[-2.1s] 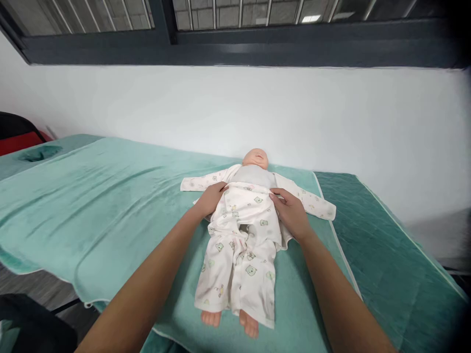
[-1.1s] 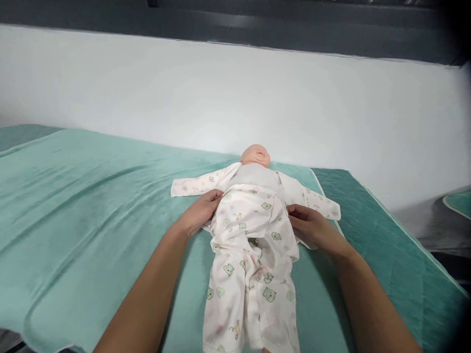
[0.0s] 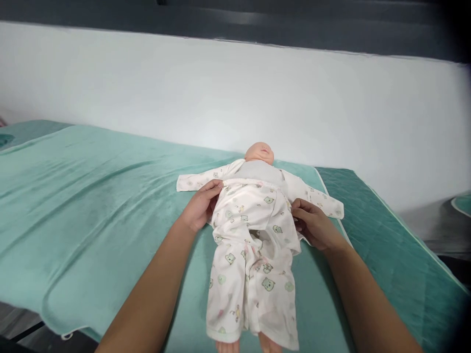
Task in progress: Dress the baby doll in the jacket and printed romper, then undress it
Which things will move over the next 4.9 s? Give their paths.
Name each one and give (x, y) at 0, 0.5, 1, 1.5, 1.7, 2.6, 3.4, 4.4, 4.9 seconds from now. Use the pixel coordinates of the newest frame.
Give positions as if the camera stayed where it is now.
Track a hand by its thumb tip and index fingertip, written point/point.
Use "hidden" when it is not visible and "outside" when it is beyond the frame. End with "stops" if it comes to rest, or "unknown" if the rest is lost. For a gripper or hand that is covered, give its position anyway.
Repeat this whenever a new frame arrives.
white printed romper pants: (253, 249) (251, 250) (256, 249) (256, 250) (256, 249) (260, 246) (262, 251) (265, 252) (266, 252)
baby doll: (255, 200) (255, 200) (255, 200) (255, 200) (257, 202) (258, 198) (260, 201) (263, 201) (264, 199)
white printed baby jacket: (294, 186) (294, 186) (294, 186) (294, 186) (294, 186) (295, 185) (296, 188) (301, 187) (303, 186)
left hand: (225, 186)/(225, 187) (222, 187)/(220, 192) (218, 183)/(213, 191) (225, 208)/(227, 204) (229, 204)/(230, 204) (239, 201)/(244, 189) (244, 201)/(245, 192) (240, 206)/(247, 192) (244, 201)/(248, 191)
right hand: (287, 210)/(296, 215) (290, 208)/(297, 214) (304, 196)/(308, 203) (283, 218)/(286, 216) (282, 213)/(285, 214) (285, 210)/(282, 198) (285, 221)/(276, 212) (288, 209)/(282, 203) (288, 209)/(283, 198)

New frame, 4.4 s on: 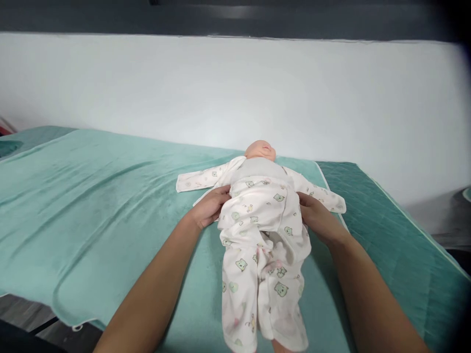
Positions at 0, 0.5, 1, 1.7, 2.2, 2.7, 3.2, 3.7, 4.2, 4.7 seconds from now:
white printed romper pants: (263, 247) (263, 247) (259, 243) (254, 238) (253, 236) (253, 238) (256, 243) (251, 246) (251, 237) (252, 231)
white printed baby jacket: (298, 182) (300, 181) (298, 181) (300, 188) (306, 197) (307, 201) (305, 195) (297, 221) stops
left hand: (237, 203)/(244, 188) (241, 198)/(245, 188) (240, 201)/(246, 191) (235, 190)/(242, 187) (239, 191)/(246, 184) (238, 192)/(245, 183) (240, 197)/(246, 185) (225, 181)/(226, 172) (258, 181)/(248, 180) (251, 169)/(244, 173)
right hand: (285, 205)/(280, 198) (284, 205)/(281, 194) (283, 202)/(283, 199) (290, 230)/(283, 213) (315, 236)/(307, 235) (293, 245)/(284, 236) (307, 216)/(302, 219) (265, 183)/(273, 183) (262, 169)/(270, 173) (263, 162)/(267, 170)

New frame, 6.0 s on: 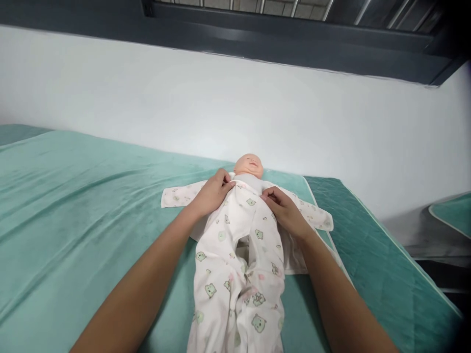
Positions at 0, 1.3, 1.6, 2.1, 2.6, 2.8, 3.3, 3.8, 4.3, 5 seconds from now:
white printed romper pants: (240, 261) (243, 250) (241, 252) (241, 253) (240, 254) (239, 253) (240, 257) stops
left hand: (233, 181)/(229, 184) (230, 175)/(228, 178) (230, 179)/(233, 180) (236, 185)/(231, 188) (224, 178)/(221, 181) (227, 181)/(227, 181) (205, 190)/(215, 181) (210, 208)/(211, 201) (209, 252)/(214, 251) (199, 263)/(212, 252)
right hand: (263, 195)/(264, 201) (258, 173)/(263, 180) (258, 179)/(260, 184) (262, 185)/(263, 192) (258, 178)/(262, 185) (258, 179)/(261, 186) (275, 197)/(272, 192) (275, 217)/(271, 212) (269, 234)/(262, 213) (277, 236)/(270, 228)

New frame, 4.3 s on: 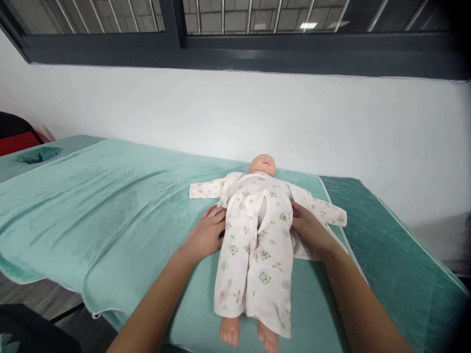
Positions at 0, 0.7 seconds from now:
left hand: (229, 232)/(233, 232) (222, 238)/(231, 232)
right hand: (280, 219)/(274, 203) (288, 224)/(282, 217)

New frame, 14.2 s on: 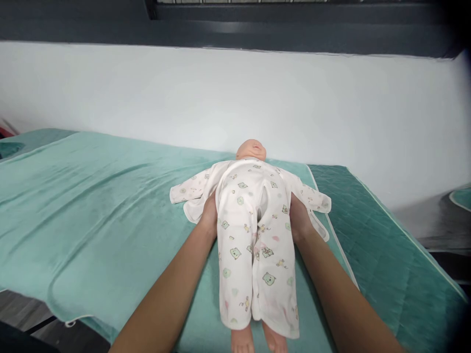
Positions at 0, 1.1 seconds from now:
white printed romper pants: (256, 235) (249, 225)
white printed baby jacket: (294, 186) (291, 223)
left hand: (227, 185)/(234, 186) (232, 172)/(231, 175)
right hand: (285, 184)/(267, 188) (264, 173)/(266, 175)

